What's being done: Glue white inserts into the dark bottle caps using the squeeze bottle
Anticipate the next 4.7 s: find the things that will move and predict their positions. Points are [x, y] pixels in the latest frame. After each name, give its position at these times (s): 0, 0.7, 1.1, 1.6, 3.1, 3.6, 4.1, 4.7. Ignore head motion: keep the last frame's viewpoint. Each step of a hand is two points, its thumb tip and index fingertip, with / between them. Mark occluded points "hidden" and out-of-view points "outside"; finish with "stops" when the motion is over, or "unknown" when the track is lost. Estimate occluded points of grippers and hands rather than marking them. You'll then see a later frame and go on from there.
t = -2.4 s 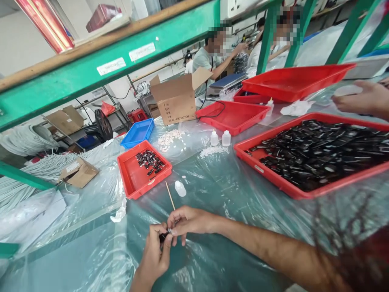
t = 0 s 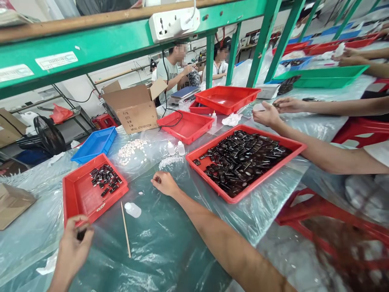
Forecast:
dark bottle cap: hidden hidden hidden hidden hidden [100, 240] [107, 257] [108, 253]
right hand: [154, 180]/[165, 188] [154, 180]/[165, 188] [154, 180]/[159, 187] [154, 184]/[156, 186] [190, 159]/[194, 155] [107, 243]/[105, 241] unknown

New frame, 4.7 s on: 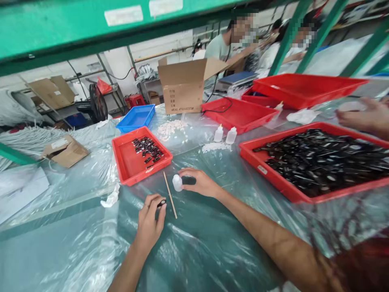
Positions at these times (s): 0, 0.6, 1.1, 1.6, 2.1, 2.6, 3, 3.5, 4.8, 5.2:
translucent squeeze bottle: [177, 182] [176, 194] [176, 197] [178, 197] [176, 201] [178, 188] [178, 190] [175, 199] [177, 183] [176, 185]
dark bottle cap: [161, 204] [153, 202] stops
left hand: [163, 206]/[165, 200] [158, 201]/[158, 197] [158, 202]/[159, 198] [158, 203]/[161, 199] [159, 203]/[161, 200] [153, 207]/[160, 201] [159, 202]/[160, 199] stops
right hand: [181, 188]/[179, 180] [179, 199]/[172, 193] [176, 202]/[169, 193] [178, 201]/[171, 193] [178, 204]/[168, 198] [179, 187]/[177, 185] [177, 192]/[175, 187] [177, 205]/[167, 196] [178, 191]/[176, 180] [190, 172]/[188, 169]

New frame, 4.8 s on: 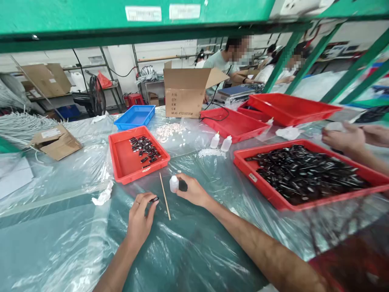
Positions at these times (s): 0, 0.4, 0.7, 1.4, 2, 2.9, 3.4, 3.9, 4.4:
dark bottle cap: [154, 200] [151, 202] [153, 202] [155, 208] [142, 207] [155, 219] [155, 215] [159, 215] [160, 217]
left hand: [156, 202]/[157, 198] [155, 203]/[156, 199] [154, 206]/[156, 200] [158, 211]/[159, 205] [149, 206]/[149, 209] [162, 214]/[157, 219] [162, 213]/[157, 215] [165, 216]/[161, 214] [166, 217]/[162, 215]
right hand: [174, 191]/[173, 181] [186, 174]/[185, 171] [173, 169]/[175, 169] [160, 206]/[154, 208] [173, 187]/[164, 180] [201, 154]/[199, 155] [167, 206]/[164, 207] [165, 212]/[162, 214] [166, 212]/[162, 214]

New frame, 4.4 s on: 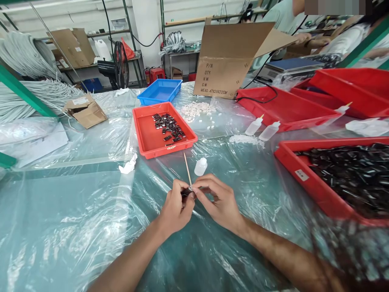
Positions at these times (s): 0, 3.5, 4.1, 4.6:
dark bottle cap: [185, 193] hidden [177, 189] [174, 188]
right hand: [195, 189]/[191, 190] [228, 157]/[225, 159] [235, 151]/[232, 154] [235, 150]/[231, 152]

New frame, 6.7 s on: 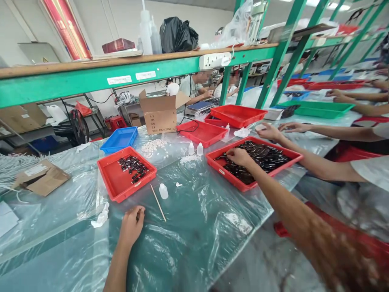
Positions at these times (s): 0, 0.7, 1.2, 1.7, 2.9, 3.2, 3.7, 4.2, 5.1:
translucent squeeze bottle: [163, 191] [163, 191] [163, 191] [163, 192] [164, 201] [164, 200] [164, 202] [165, 206] [164, 197]
dark bottle cap: hidden [200, 170] [149, 212] [150, 213] [144, 212] [146, 211] [146, 211] [148, 212] [145, 210]
left hand: [142, 212]/[145, 212] [146, 212]/[147, 208] [150, 215]/[150, 210] [152, 214]/[151, 211] [146, 214]/[146, 209] [148, 214]/[148, 209] [148, 214]/[150, 207] [149, 215]/[151, 207] [147, 213]/[149, 207]

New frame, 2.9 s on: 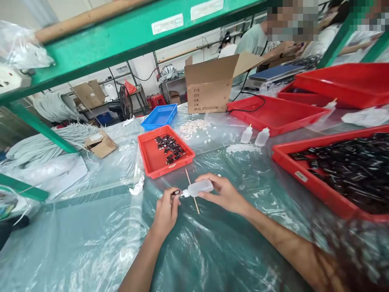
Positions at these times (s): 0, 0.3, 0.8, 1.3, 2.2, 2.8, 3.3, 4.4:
translucent squeeze bottle: [199, 188] [200, 187] [200, 190] [202, 196] [201, 184] [201, 194] [203, 193] [203, 173]
left hand: [177, 196]/[179, 191] [179, 197]/[180, 192] [180, 198]/[183, 191] [181, 198]/[184, 191] [179, 196]/[181, 191] [181, 196]/[181, 194] [183, 198]/[185, 197] [185, 197]/[183, 191]
right hand: [198, 193]/[196, 184] [197, 193]/[196, 183] [197, 196]/[195, 187] [200, 199]/[195, 190] [198, 185]/[198, 182] [199, 198]/[195, 190] [201, 199]/[198, 190] [200, 177]/[200, 169]

